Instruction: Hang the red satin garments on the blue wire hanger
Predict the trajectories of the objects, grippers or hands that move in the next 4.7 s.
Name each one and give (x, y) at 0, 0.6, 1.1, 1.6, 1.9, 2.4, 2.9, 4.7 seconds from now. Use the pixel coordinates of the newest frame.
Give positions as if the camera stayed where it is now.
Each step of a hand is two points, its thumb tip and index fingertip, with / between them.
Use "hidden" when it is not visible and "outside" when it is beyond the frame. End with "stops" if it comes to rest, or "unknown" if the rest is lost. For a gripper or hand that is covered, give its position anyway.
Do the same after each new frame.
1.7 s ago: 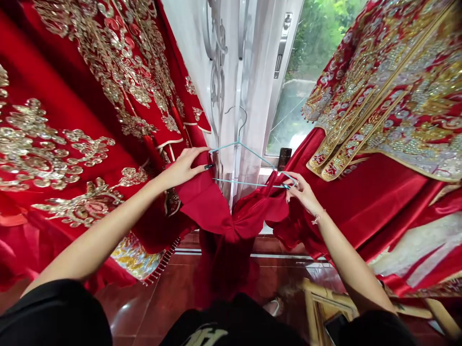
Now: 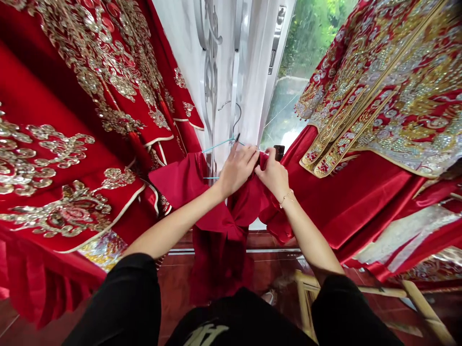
red satin dress with bow neckline: (227, 225) (231, 230) (234, 229) (232, 234) (231, 232) (234, 231) (233, 234) (211, 226)
blue wire hanger: (227, 154) (230, 154) (236, 161) (232, 153) (232, 153) (234, 156) (236, 159) (231, 160)
left hand: (250, 163)/(258, 158) (263, 147)/(263, 150) (251, 150)/(261, 155) (263, 153)/(263, 158) (271, 150)/(271, 154) (262, 171)/(277, 166) (255, 202)/(271, 199) (202, 168)/(211, 150)
right hand: (259, 166)/(263, 152) (272, 151)/(282, 141) (277, 152)/(286, 141) (273, 153)/(284, 142) (277, 152)/(291, 140) (278, 149)/(288, 139) (274, 150)/(268, 140) unknown

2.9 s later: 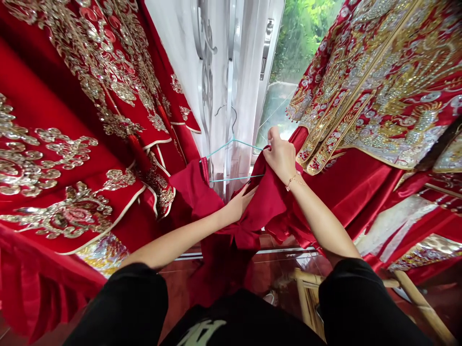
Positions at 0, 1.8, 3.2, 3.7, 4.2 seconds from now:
red satin dress with bow neckline: (232, 231) (213, 223) (210, 220) (216, 215) (224, 219)
left hand: (252, 200)/(267, 197) (201, 167)/(209, 150) (211, 153)/(205, 151) (215, 167)/(220, 153) (252, 149)/(253, 153)

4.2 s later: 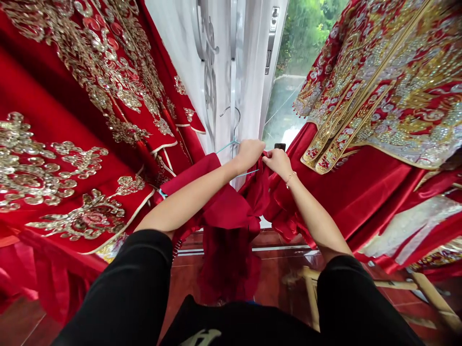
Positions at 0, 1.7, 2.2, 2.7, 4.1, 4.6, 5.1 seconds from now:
red satin dress with bow neckline: (231, 219) (231, 220) (231, 220) (223, 224) (229, 231) (228, 232) (230, 229)
blue wire hanger: (234, 152) (233, 162) stops
right hand: (265, 159)/(266, 164) (270, 239)/(263, 227) unknown

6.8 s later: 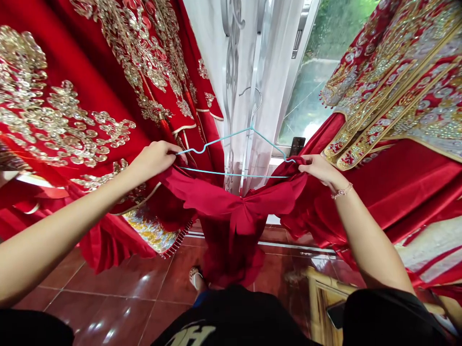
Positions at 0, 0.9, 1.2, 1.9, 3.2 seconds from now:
red satin dress with bow neckline: (235, 217) (239, 216) (239, 215) (239, 222) (226, 229)
blue wire hanger: (247, 153) (249, 151) (248, 151) (249, 152) (238, 151)
left hand: (171, 158)/(187, 161) (175, 161)/(188, 163) (174, 160)/(189, 161) (174, 162)/(187, 159) (164, 173)/(170, 161)
right hand: (298, 169)/(297, 169) (302, 166)/(302, 164) (299, 168)/(300, 164) (302, 170)/(303, 170) (274, 168)/(279, 157)

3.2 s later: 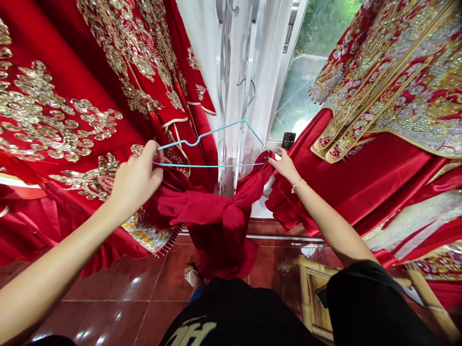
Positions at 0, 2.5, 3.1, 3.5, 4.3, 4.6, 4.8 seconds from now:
red satin dress with bow neckline: (222, 223) (229, 261) (225, 246) (227, 247) (232, 246) stops
blue wire hanger: (232, 144) (243, 137) stops
left hand: (157, 168)/(162, 155) (200, 253)/(195, 257) (242, 237)/(236, 235) (239, 236)/(237, 233) (240, 226)/(242, 219) (234, 225)/(237, 215) (236, 222)/(233, 227)
right hand: (267, 162)/(272, 151) (263, 253)/(258, 239) (251, 244)/(250, 230) (245, 239)/(248, 226) (248, 228)/(251, 214) stops

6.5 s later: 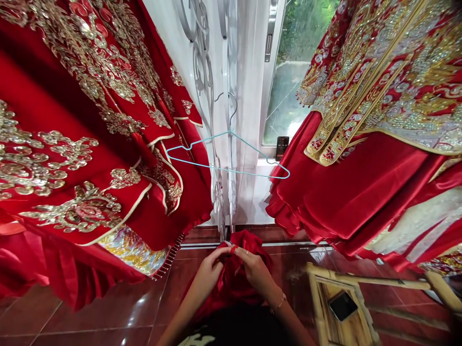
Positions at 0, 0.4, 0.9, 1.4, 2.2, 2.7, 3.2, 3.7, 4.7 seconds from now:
red satin dress with bow neckline: (232, 274) (232, 273) (240, 248) (231, 242) (216, 241) (223, 237) (232, 233) (229, 236) (229, 230)
left hand: (223, 264)/(236, 253) (201, 262)/(209, 253) (179, 253)/(174, 244) (180, 252)/(166, 249) (170, 177)/(139, 140) (179, 167)/(182, 139) (202, 248)/(196, 255) (182, 230)/(178, 231) (151, 203)/(137, 201)
right hand: (241, 262)/(227, 250) (256, 248)/(248, 231) (296, 184)/(296, 170) (271, 165)/(272, 165) (279, 161)/(276, 162) (276, 169)/(271, 159) (270, 209)/(269, 207) (283, 195)/(287, 190) unknown

